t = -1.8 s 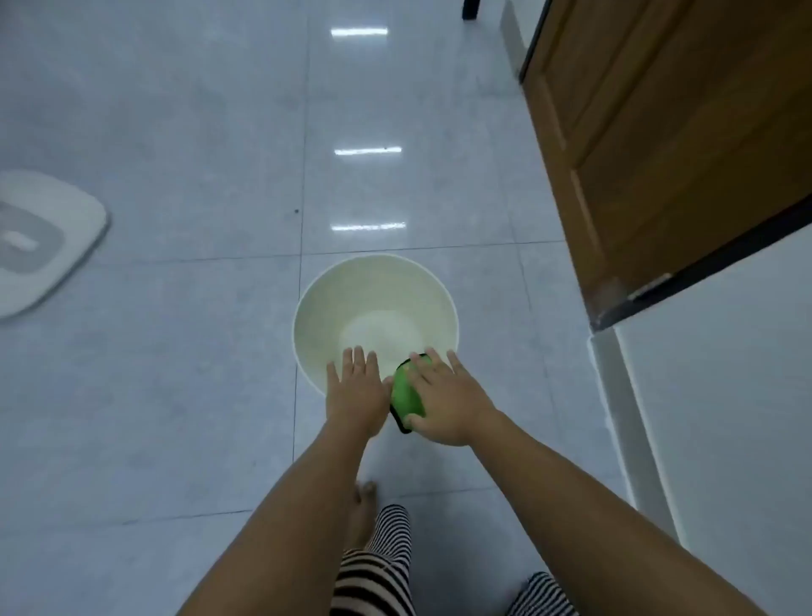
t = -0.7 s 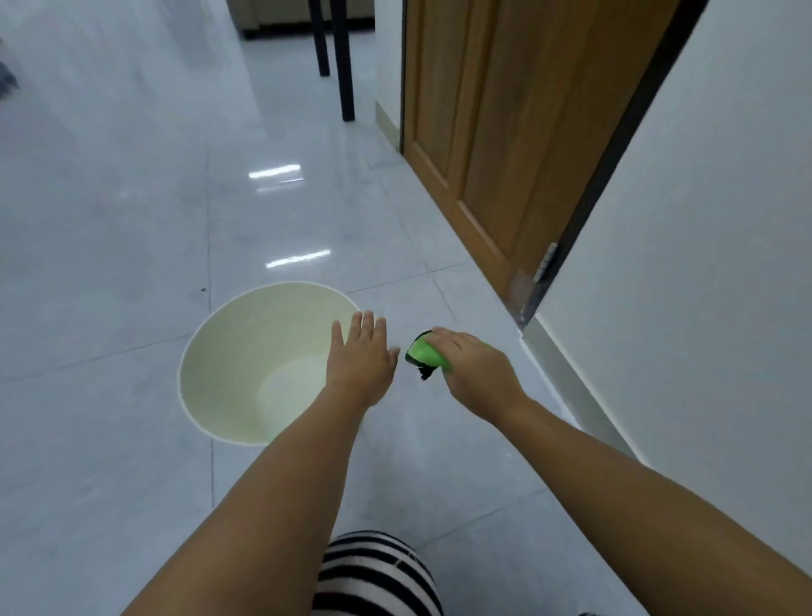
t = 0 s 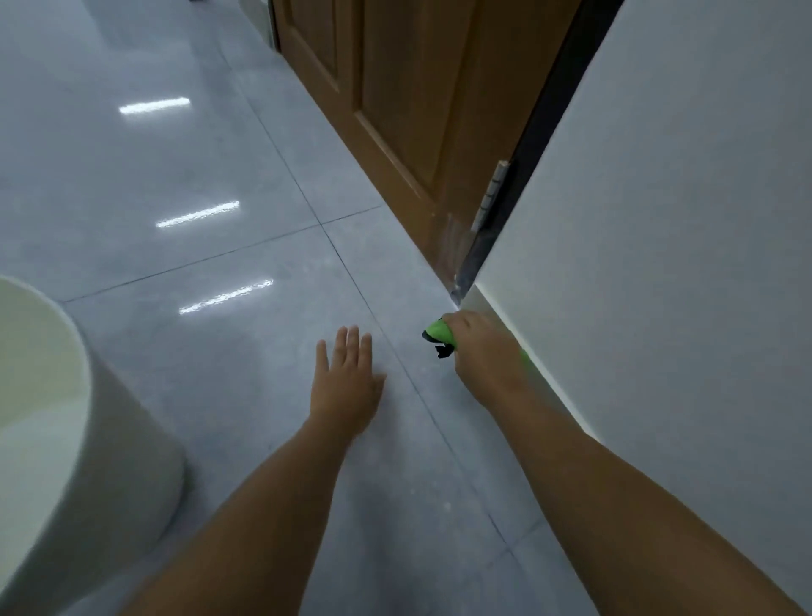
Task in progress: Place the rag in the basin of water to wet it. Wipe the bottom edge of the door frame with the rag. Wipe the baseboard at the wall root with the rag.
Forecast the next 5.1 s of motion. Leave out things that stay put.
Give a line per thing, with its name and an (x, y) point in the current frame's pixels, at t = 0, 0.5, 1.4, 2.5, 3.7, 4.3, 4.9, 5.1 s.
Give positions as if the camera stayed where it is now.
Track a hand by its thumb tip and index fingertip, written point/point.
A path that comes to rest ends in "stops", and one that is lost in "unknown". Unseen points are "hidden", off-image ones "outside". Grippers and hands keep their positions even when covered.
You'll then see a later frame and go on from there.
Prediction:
green rag with black trim: (441, 337) (463, 354) (528, 380) (475, 309) (573, 488) (573, 443) (534, 387) (614, 506)
left hand: (381, 368)/(364, 329) (377, 372)/(349, 340) (387, 388)/(367, 355) (389, 387)/(367, 354) (444, 436)/(419, 393) (466, 478)/(440, 428) stops
right hand: (466, 344)/(444, 323) (466, 378)/(464, 335) (541, 445)/(528, 422) (451, 321)/(454, 301) (569, 529)/(567, 495) (557, 483)/(554, 464) (519, 412)/(516, 396) (605, 544)/(601, 535)

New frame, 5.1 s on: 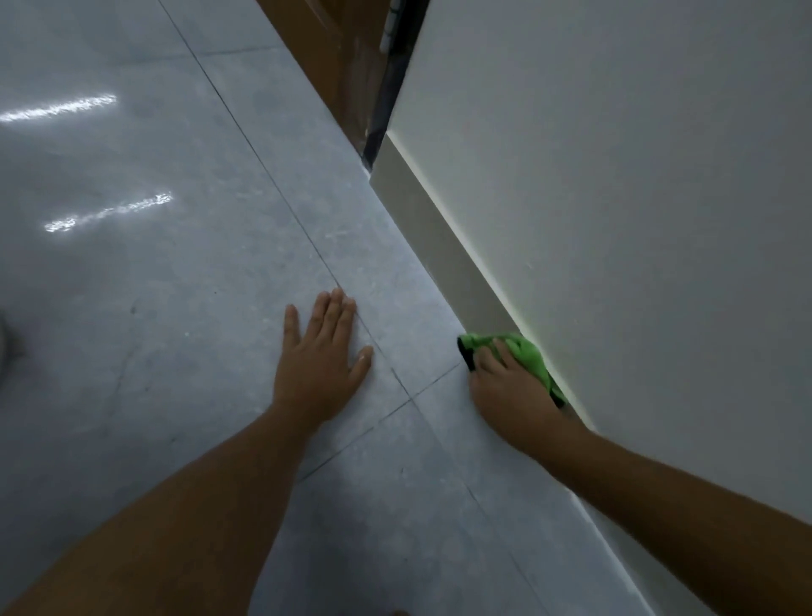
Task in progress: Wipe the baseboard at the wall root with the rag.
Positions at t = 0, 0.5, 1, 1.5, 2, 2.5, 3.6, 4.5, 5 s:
green rag with black trim: (511, 361) (471, 295) (545, 404) (464, 297) (531, 374) (555, 469) (527, 402) (514, 386) (557, 455)
left hand: (368, 345)/(346, 297) (373, 346)/(352, 300) (377, 367)/(355, 321) (362, 364)/(341, 314) (406, 394)/(384, 344) (414, 402)/(396, 351) (443, 433)/(423, 379) (437, 443)/(415, 383) (472, 474)/(458, 419)
right hand: (500, 394)/(498, 387) (446, 319)/(442, 303) (551, 459)/(536, 446) (440, 322)/(434, 307) (495, 399)/(501, 388) (545, 498)/(539, 445) (512, 424)/(506, 402) (480, 397)/(480, 372) (538, 475)/(528, 438)

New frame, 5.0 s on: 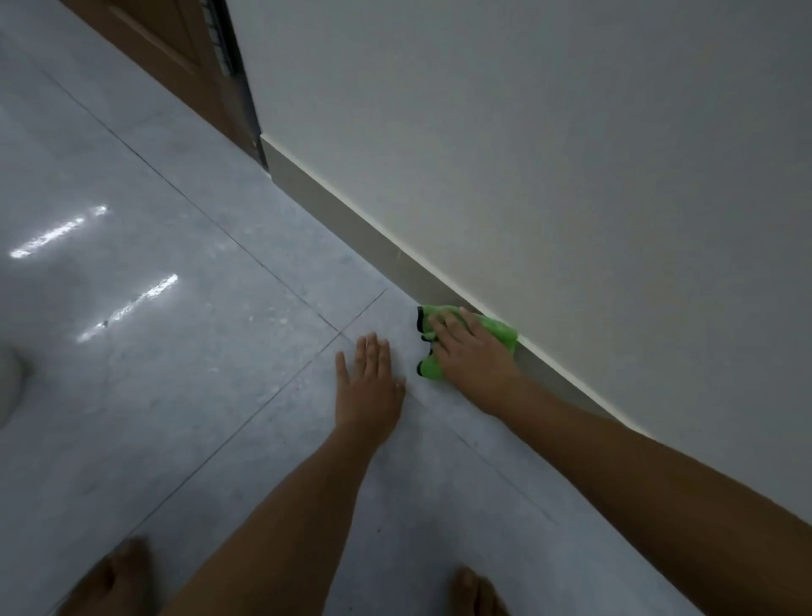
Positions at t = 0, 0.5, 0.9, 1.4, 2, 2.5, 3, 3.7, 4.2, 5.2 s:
green rag with black trim: (463, 338) (531, 419) (466, 350) (535, 405) (605, 458) (479, 351) (527, 388) (606, 478) (502, 387) (565, 429)
left hand: (400, 374)/(379, 336) (400, 380)/(376, 343) (391, 380)/(376, 343) (401, 417)/(384, 374) (403, 418)/(385, 374) (406, 406)/(388, 366) (425, 406)/(405, 365) (458, 423)/(435, 379) (453, 428)/(438, 383) (445, 430)/(429, 386)
right hand: (451, 357)/(439, 333) (562, 458)/(525, 411) (454, 367)/(438, 329) (524, 417)/(510, 392) (622, 491)/(610, 464) (471, 362)/(461, 333) (505, 395)/(495, 373) (602, 495)/(583, 441) (491, 397)/(477, 358) (551, 439)/(531, 399)

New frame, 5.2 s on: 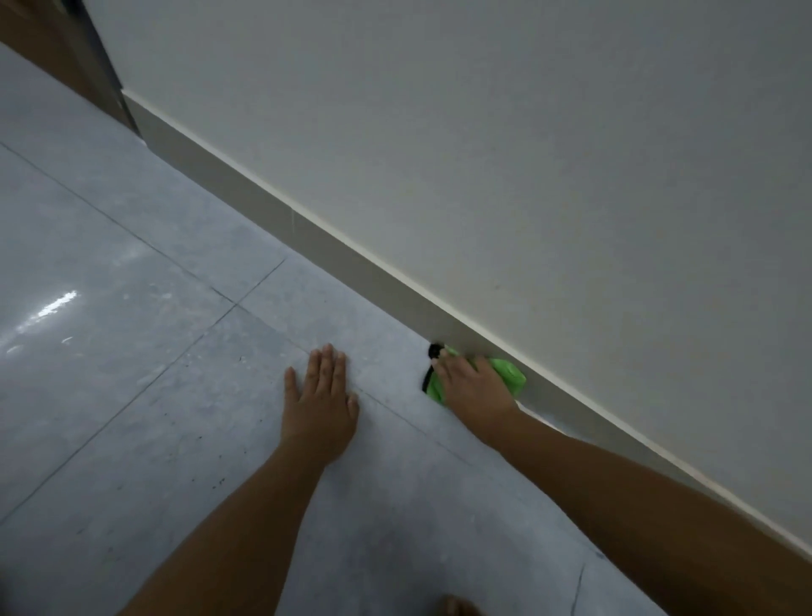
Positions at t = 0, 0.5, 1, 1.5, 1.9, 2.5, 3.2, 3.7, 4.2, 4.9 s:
green rag with black trim: (469, 375) (461, 356) (583, 457) (570, 459) (582, 454) (533, 438) (478, 408) (449, 373) (609, 486) (495, 407)
left hand: (353, 389)/(335, 348) (405, 420)/(391, 377) (449, 424)/(431, 380) (450, 426)/(432, 381) (450, 425)/(432, 378) (468, 430)/(456, 382) (418, 416)/(399, 373) (403, 412)/(386, 370) (405, 412)/(387, 368) (399, 416)/(378, 373)
right hand: (458, 386)/(437, 351) (451, 369)/(433, 346) (601, 499)/(574, 454) (589, 486)/(556, 438) (553, 432)/(620, 472) (527, 429)/(566, 442) (464, 416)/(489, 403) (449, 397)/(432, 364) (610, 536)/(608, 479) (511, 439)/(482, 401)

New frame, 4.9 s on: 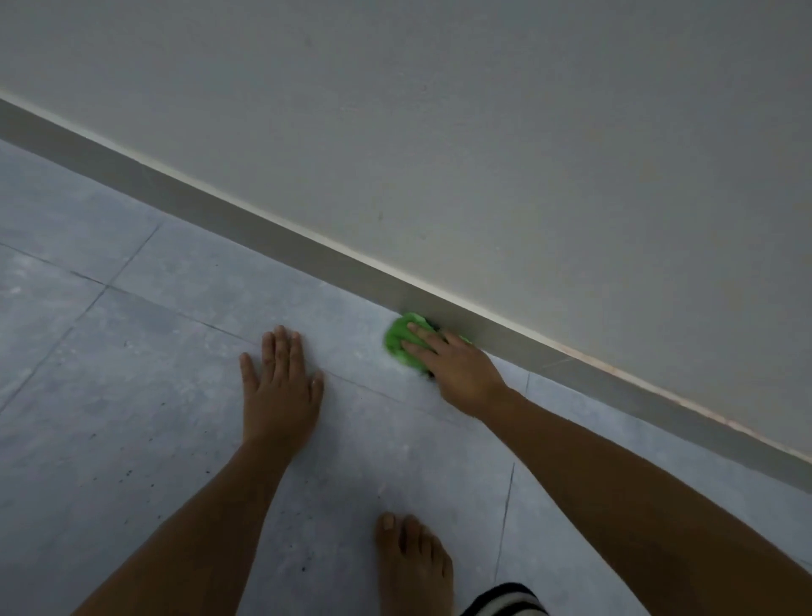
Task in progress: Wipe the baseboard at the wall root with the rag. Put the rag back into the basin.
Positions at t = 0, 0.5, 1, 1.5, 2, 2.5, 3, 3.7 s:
green rag with black trim: (417, 342) (447, 330) (492, 367) (333, 313) (320, 304) (267, 283) outside hidden
left hand: (317, 369)/(288, 331) (337, 372)/(302, 332) (320, 367)/(291, 328) (209, 331)/(170, 300) (191, 334)/(149, 302) (137, 331)/(94, 301) outside unknown
right hand: (436, 369)/(403, 338) (451, 348)/(442, 349) (510, 403)/(482, 384) (350, 359)/(328, 305) (351, 347)/(319, 305) (279, 319)/(258, 271) outside unknown

